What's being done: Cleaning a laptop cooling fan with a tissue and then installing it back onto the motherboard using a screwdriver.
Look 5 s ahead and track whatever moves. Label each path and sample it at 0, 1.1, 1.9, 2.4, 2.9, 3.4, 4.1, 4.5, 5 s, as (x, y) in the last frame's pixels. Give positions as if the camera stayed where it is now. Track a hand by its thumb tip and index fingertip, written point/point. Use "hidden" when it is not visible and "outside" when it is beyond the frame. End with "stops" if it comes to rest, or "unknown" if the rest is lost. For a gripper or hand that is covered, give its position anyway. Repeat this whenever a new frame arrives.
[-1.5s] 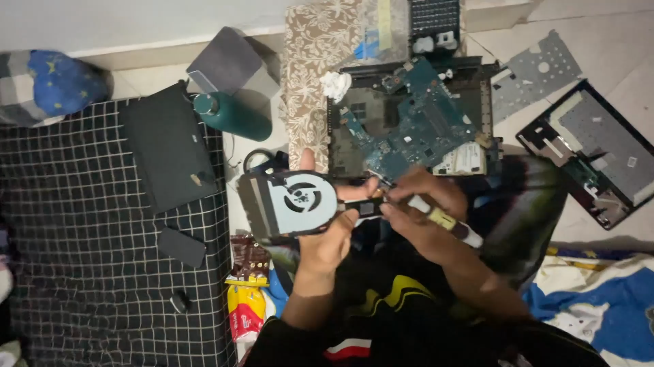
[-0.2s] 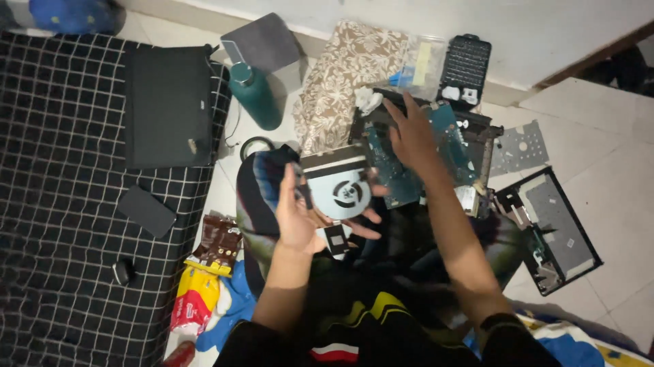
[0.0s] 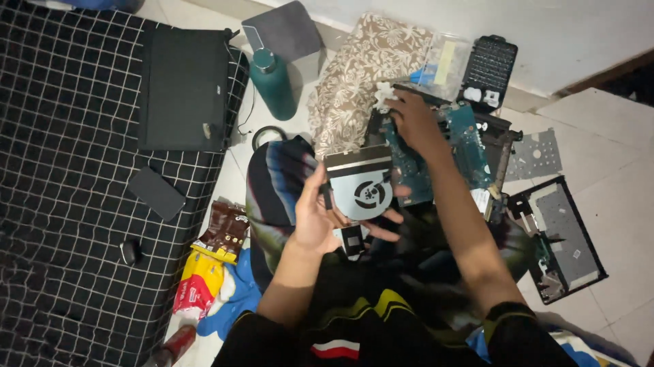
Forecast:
laptop cooling fan with heatsink: (361, 188) (402, 186) (399, 185) (398, 186) (406, 188) (417, 183) (420, 184) (417, 183) (408, 179)
crumpled white tissue: (385, 97) (415, 165) (464, 235) (448, 229) (463, 233) (453, 230) (430, 201) (419, 205) (449, 194)
left hand: (320, 165)/(388, 165) (389, 162)/(419, 193) (363, 153)/(430, 172) (359, 158)/(423, 165) (366, 160)/(428, 167) (378, 154)/(433, 162) (389, 178)/(431, 185) (382, 162)/(426, 166) (371, 143)/(422, 155)
right hand: (398, 113)/(383, 102) (421, 173)/(419, 165) (470, 233)/(477, 225) (458, 214)/(437, 209) (453, 211)/(438, 200) (444, 228)/(432, 210) (424, 202)/(421, 188) (416, 212)/(414, 202) (447, 197)/(452, 182)

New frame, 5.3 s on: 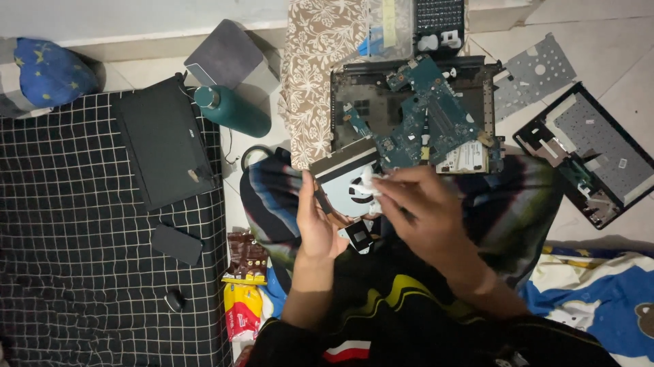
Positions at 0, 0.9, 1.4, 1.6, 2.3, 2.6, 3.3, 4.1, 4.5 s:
laptop cooling fan with heatsink: (348, 185) (331, 171) (327, 172) (325, 173) (321, 177) (318, 182) (323, 195) (323, 190) (325, 182)
crumpled white tissue: (371, 187) (346, 199) (374, 187) (347, 201) (343, 208) (389, 182) (360, 189) (353, 188) (349, 200)
left hand: (299, 167)/(348, 160) (286, 177)/(335, 142) (280, 186)/(327, 142) (279, 195)/(320, 143) (280, 204)/(311, 150) (273, 211)/(315, 157) (291, 237)/(307, 168) (291, 226)/(312, 158) (292, 223)/(314, 155)
right hand: (380, 191)/(372, 180) (358, 206)/(349, 200) (382, 185)/(372, 180) (356, 210)/(346, 205) (353, 215)/(344, 211) (396, 182)/(406, 170) (354, 198)/(364, 178) (360, 193)/(352, 188) (356, 200)/(346, 198)

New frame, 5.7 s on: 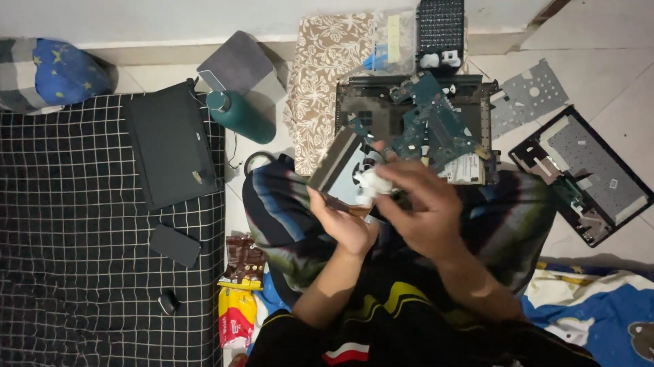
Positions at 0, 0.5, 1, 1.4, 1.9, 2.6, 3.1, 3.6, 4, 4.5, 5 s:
laptop cooling fan with heatsink: (345, 173) (342, 169) (341, 179) (340, 180) (340, 174) (339, 164) (302, 161) (334, 169) stops
crumpled white tissue: (372, 185) (346, 203) (385, 193) (354, 187) (336, 197) (332, 189) (381, 198) (341, 194) (345, 195) (336, 206) (346, 205)
left hand: (300, 183)/(339, 168) (307, 190)/(327, 160) (306, 205)/(321, 153) (312, 215)/(331, 162) (308, 201)/(332, 154) (307, 182)/(335, 161) (263, 168)/(304, 136) (293, 187)/(340, 144) (286, 189)/(332, 147) (292, 188)/(335, 154) (293, 185)/(335, 150)
right hand: (370, 196)/(377, 173) (351, 200)/(352, 203) (387, 202)/(387, 175) (363, 191)/(356, 186) (333, 204)/(332, 203) (339, 193)/(329, 187) (390, 201)/(383, 200) (347, 198)/(334, 199) (351, 195)/(343, 197) (347, 212)/(335, 214) (357, 208)/(345, 206)

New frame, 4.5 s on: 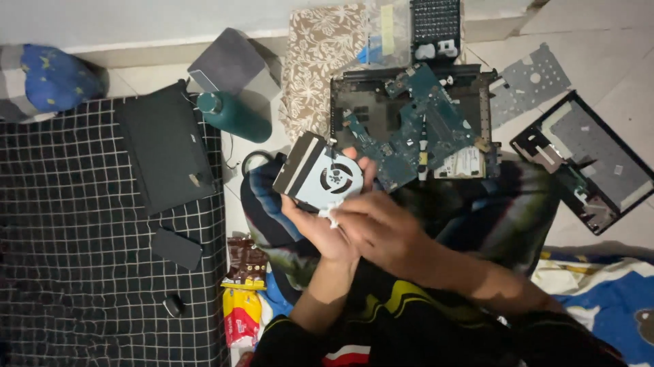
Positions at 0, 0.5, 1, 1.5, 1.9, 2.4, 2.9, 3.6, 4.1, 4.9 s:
laptop cooling fan with heatsink: (322, 175) (325, 174) (349, 184) (366, 190) (362, 193) (366, 192) (366, 192) (357, 228) (365, 223) (348, 223)
crumpled white tissue: (331, 212) (342, 209) (405, 190) (405, 206) (406, 208) (409, 208) (408, 208) (452, 240) (460, 227) (432, 207)
left hand: (287, 193)/(329, 156) (287, 190)/(330, 152) (297, 150)/(361, 153) (311, 156)/(377, 157) (297, 170)/(366, 157) (300, 171)/(374, 154) (300, 171)/(373, 155) (356, 290)/(335, 175) (399, 263)/(311, 213) (397, 268)/(305, 214)
right hand: (343, 218)/(331, 220) (353, 212)/(341, 211) (411, 182)/(405, 179) (407, 205)/(409, 202) (403, 212)/(403, 215) (406, 212)/(411, 211) (409, 212)/(411, 212) (420, 245)/(415, 225) (460, 196)/(427, 191) (430, 167)/(416, 185)

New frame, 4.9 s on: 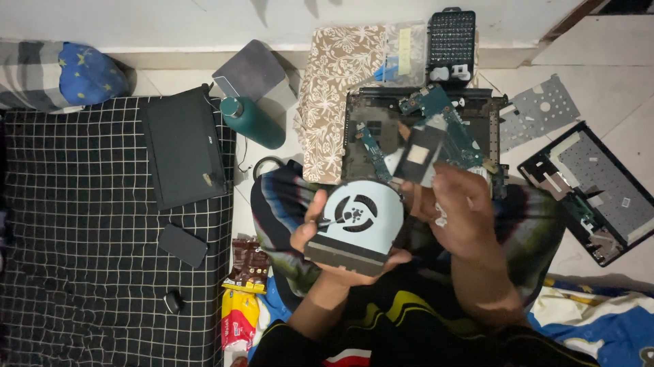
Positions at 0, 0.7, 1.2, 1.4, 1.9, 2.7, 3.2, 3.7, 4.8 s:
laptop cooling fan with heatsink: (360, 225) (347, 224) (350, 227) (350, 227) (349, 227) (352, 228) (369, 189) (371, 202) (350, 168)
crumpled white tissue: (441, 216) (432, 213) (437, 220) (438, 221) (438, 222) (439, 221) (408, 181) (419, 190) (427, 232)
left hand: (404, 272)/(320, 212) (406, 266)/(321, 207) (406, 262)/(319, 204) (407, 260)/(318, 203) (409, 253)/(320, 198) (406, 245)/(312, 195) (408, 222)/(337, 164) (390, 251)/(341, 172) (350, 201)/(345, 173)
right hand: (442, 178)/(428, 194) (422, 175)/(397, 191) (424, 178)/(424, 209) (428, 179)/(437, 214) (430, 181)/(438, 215) (431, 182)/(441, 216) (402, 171)/(389, 168) (423, 177)/(409, 175) (385, 246)/(381, 213)

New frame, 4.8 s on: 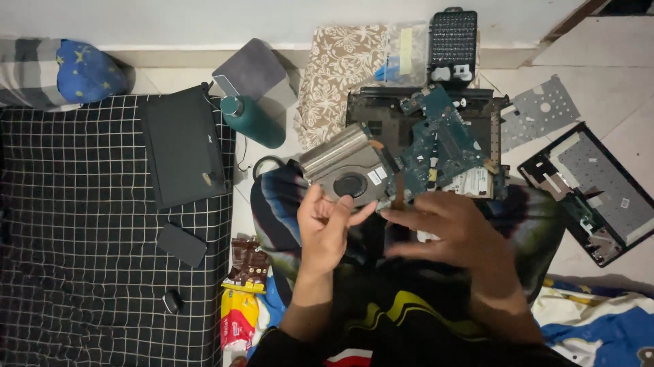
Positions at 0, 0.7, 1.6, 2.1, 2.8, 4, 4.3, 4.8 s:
laptop cooling fan with heatsink: (349, 170) (369, 174) stops
crumpled white tissue: (427, 234) (419, 220) (413, 221) stops
left hand: (350, 203)/(344, 175) (360, 208)/(359, 182) (364, 205)/(361, 173) (363, 205)/(361, 172) (363, 201)/(361, 168) (364, 204)/(362, 173) stops
right hand: (385, 249)/(381, 216) (380, 235)/(390, 193) (379, 227)/(387, 197) (380, 227)/(384, 194) (379, 222)/(377, 184) (383, 224)/(397, 205) (382, 226)/(375, 183) (383, 227)/(378, 184)

